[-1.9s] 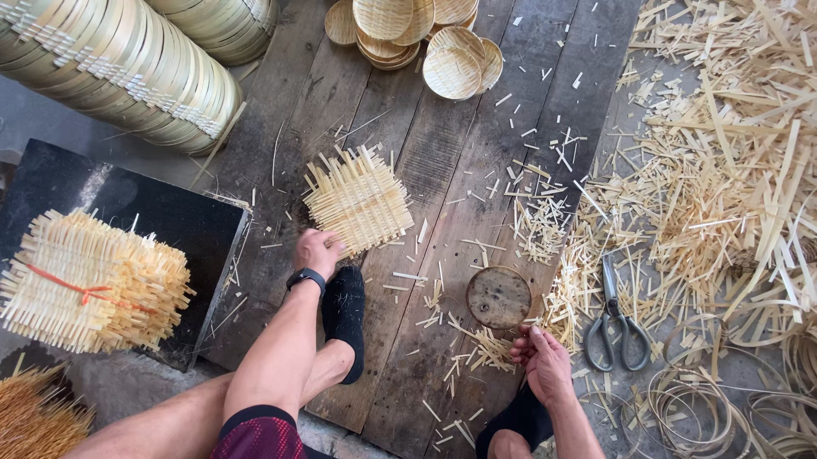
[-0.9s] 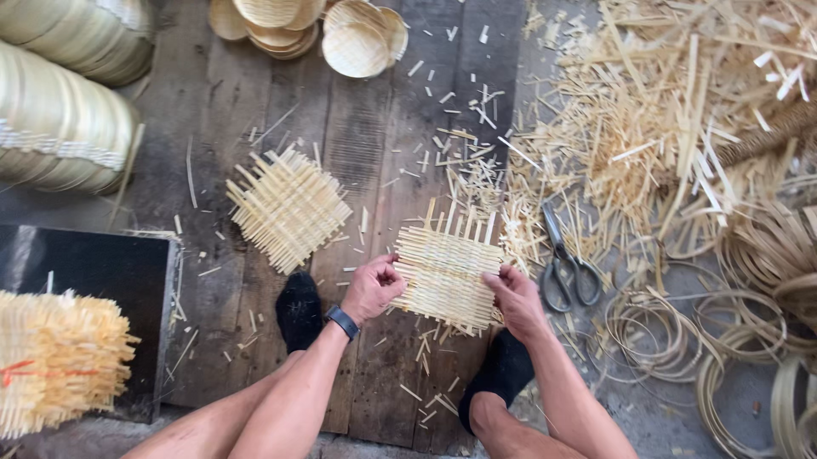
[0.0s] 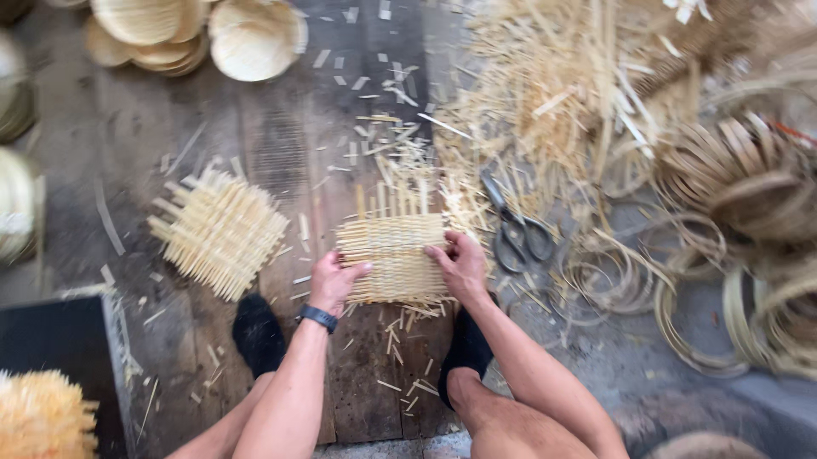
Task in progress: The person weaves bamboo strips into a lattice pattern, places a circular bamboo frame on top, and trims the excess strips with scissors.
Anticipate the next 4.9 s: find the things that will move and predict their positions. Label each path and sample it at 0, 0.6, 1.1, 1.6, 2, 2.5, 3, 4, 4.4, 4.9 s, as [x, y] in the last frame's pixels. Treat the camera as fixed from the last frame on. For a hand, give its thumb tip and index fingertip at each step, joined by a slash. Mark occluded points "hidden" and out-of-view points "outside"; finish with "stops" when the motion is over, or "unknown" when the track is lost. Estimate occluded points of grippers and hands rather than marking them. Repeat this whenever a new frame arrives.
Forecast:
thin bamboo ring: hidden [671, 230] [553, 293] [527, 375] [575, 412] [574, 392] [605, 423] [492, 385] [436, 277] [400, 259]
long flat bamboo strip: hidden hidden [441, 232] [475, 256] [483, 125] [565, 237] [634, 95] hidden hidden [456, 69]
left hand: [368, 266]/[359, 250] [349, 257]/[329, 243] [440, 238]/[449, 228] [490, 297]/[505, 294] [516, 226]/[501, 232] [562, 300]/[580, 284] [644, 229]/[590, 185] [401, 267]/[429, 332] [356, 244]/[390, 265] [325, 216]/[343, 244]
right hand: [427, 251]/[443, 236] [597, 236]/[614, 227] [571, 283]/[552, 285] [547, 349]/[553, 325] [589, 365]/[596, 355] [584, 360]/[581, 346] [630, 377]/[639, 369] [446, 338]/[450, 323] [458, 256]/[453, 251] [473, 211]/[441, 238]

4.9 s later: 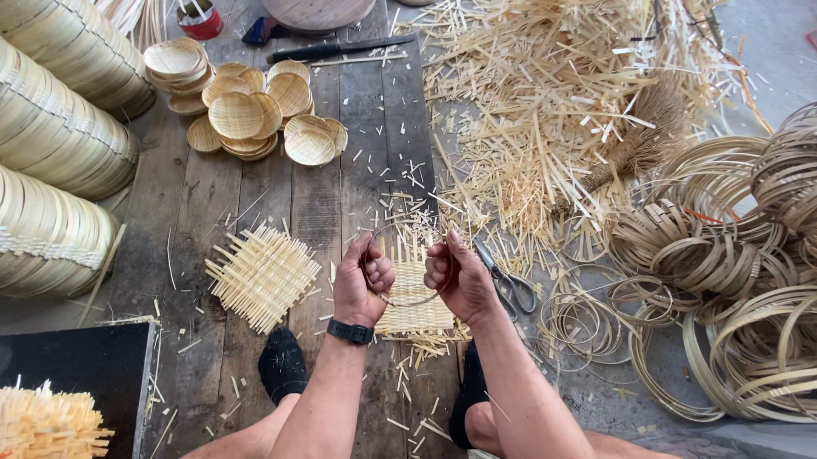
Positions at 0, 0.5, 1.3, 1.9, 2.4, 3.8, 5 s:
thin bamboo ring: [408, 265] [406, 275] [409, 294] [403, 290] [399, 295] [410, 306] [412, 294]
left hand: [361, 234]/[370, 255] [370, 241]/[373, 260] [382, 283]/[379, 282] [376, 287]/[371, 285] [371, 293]/[367, 290] [412, 279]/[409, 276] [412, 256]/[399, 252]
right hand: [457, 231]/[437, 251] [443, 233]/[442, 260] [435, 281]/[439, 280] [429, 279]/[432, 277] [428, 288]/[429, 286] [404, 321]/[399, 343] [426, 264]/[436, 270]

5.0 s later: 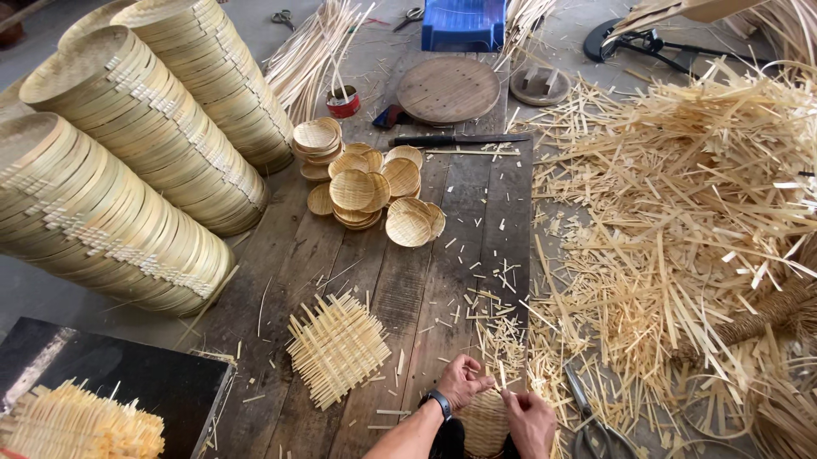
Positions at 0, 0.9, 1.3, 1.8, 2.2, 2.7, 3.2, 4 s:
woven bamboo mat: [485, 418] [483, 416] [507, 402] [453, 437] [473, 413] [478, 406] [483, 429] [481, 428]
thin bamboo ring: [485, 418] [483, 415] [507, 401] [458, 439] [474, 416] [477, 408] [481, 430] [479, 430]
large metal scissors: [591, 425] [591, 425] [591, 425] [576, 452] outside outside [537, 453] [543, 457]
round wooden mold block: hidden hidden hidden [461, 439] [477, 415] [477, 408] [482, 429] [480, 428]
left hand: [494, 378]/[480, 368] [484, 388]/[469, 371] [501, 408]/[502, 398] outside/[472, 432] [481, 445]/[481, 412] [484, 423]/[470, 397] [469, 441]/[488, 422] [482, 441]/[477, 407]
right hand: [506, 389]/[514, 398] [500, 367]/[502, 371] [651, 430]/[665, 434] outside outside outside outside outside

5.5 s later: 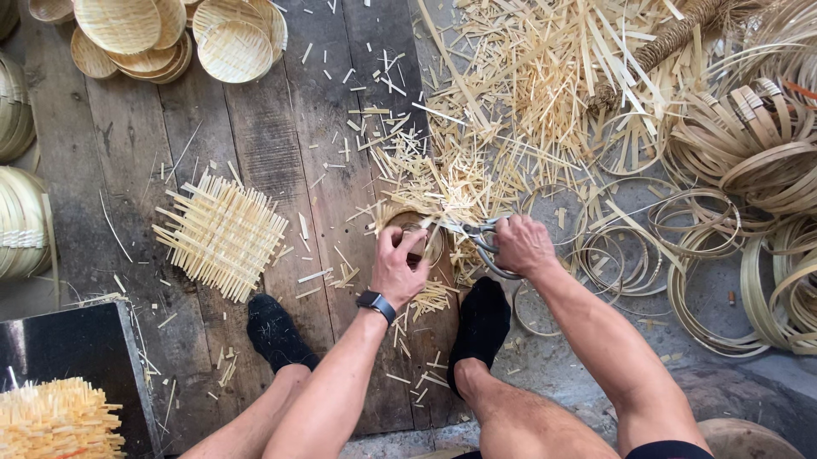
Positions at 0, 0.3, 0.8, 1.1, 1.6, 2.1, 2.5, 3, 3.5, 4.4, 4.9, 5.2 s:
woven bamboo mat: [411, 240] [410, 239] [410, 244] [409, 246] [408, 250] [409, 249] [416, 251] [427, 260] [414, 263] [398, 275] outside outside
thin bamboo ring: [411, 240] [410, 239] [410, 244] [409, 246] [408, 250] [409, 249] [416, 251] [427, 260] [414, 263] [398, 275] outside outside
large metal scissors: [476, 235] [468, 234] [474, 235] [466, 236] [467, 234] [476, 233] [508, 234] stops
round wooden mold block: [411, 238] [411, 239] [410, 244] [409, 246] [408, 250] [409, 249] [415, 251] [427, 263] [413, 260] [454, 270] [407, 265] [387, 249]
left hand: [423, 261]/[419, 234] [425, 255]/[410, 228] [403, 261]/[414, 227] [422, 259]/[426, 235] [410, 261]/[416, 233] [421, 263]/[421, 238] [413, 249]/[389, 222] [409, 237]/[408, 232] [394, 270]/[402, 265] [374, 252]/[374, 257] [376, 242]/[386, 254] [356, 251]/[347, 240]
right hand: [498, 241]/[506, 232] [487, 247]/[504, 230] [502, 240]/[509, 234] [489, 246]/[505, 229] [498, 239]/[506, 231] [490, 241]/[506, 241] [509, 256]/[539, 236] [447, 242]/[448, 244] [441, 261]/[442, 266] [455, 265]/[450, 259] [439, 255]/[420, 249] [418, 260]/[413, 251]

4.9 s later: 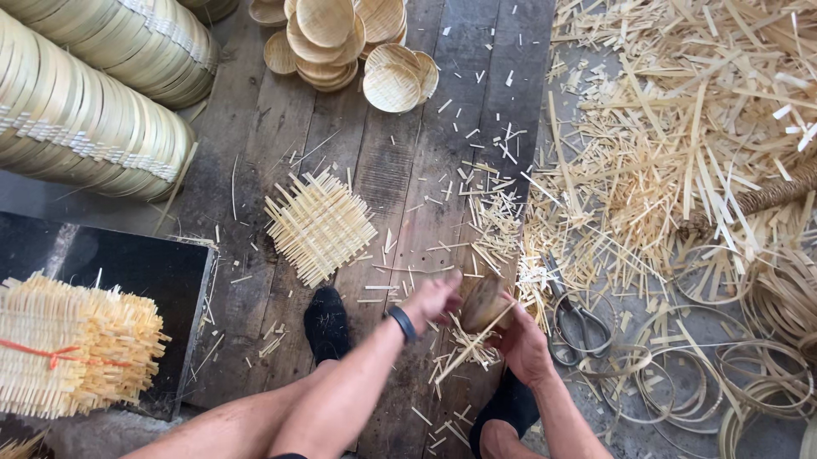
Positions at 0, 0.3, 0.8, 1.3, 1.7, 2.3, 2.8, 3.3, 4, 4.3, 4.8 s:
woven bamboo mat: [320, 227] [320, 227] [311, 204] [471, 289] [463, 286] [472, 288] stops
thin bamboo ring: hidden hidden hidden hidden hidden [647, 360] [561, 360] [502, 362] [476, 313] [475, 305] [474, 292]
round wooden mold block: [485, 305] [465, 285] [551, 365] stops
left hand: [457, 275]/[458, 289] [436, 275]/[430, 263] [321, 233]/[320, 229] [456, 341]/[474, 314] [442, 284]/[435, 274] [424, 252]/[394, 237] [556, 232]/[576, 300] [477, 258]/[484, 314] [454, 260]/[443, 280] [449, 262]/[447, 284] [448, 282]/[445, 270]
right hand: [522, 307]/[499, 295] [492, 305]/[487, 296] [495, 310]/[486, 311] [498, 295]/[499, 292] [494, 288]/[502, 282] [618, 310]/[631, 310] [566, 312]/[569, 302] [501, 312]/[511, 290] [516, 272]/[523, 304] [507, 288]/[508, 305] [503, 291]/[510, 284]

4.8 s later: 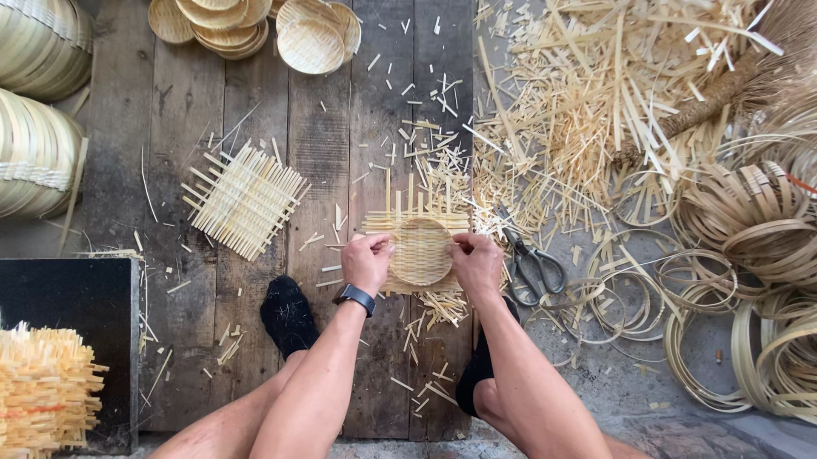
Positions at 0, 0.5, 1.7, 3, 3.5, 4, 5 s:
large metal scissors: [527, 258] [527, 258] [527, 258] [527, 258] [527, 258] [527, 258] [511, 258]
round wooden mold block: [503, 304] [503, 304] [503, 304] [503, 304] [503, 304] [503, 304] [415, 253]
left hand: [392, 247]/[387, 235] [388, 247]/[381, 241] [388, 250]/[382, 241] [421, 210]/[423, 215] [418, 214]/[418, 214] [393, 225]/[390, 232] [416, 280]/[420, 275]
right hand: [448, 244]/[453, 236] [450, 243]/[455, 236] [447, 246]/[452, 240] [417, 273]/[414, 286] [439, 220]/[451, 233] [404, 209]/[421, 217] [520, 278]/[540, 254]

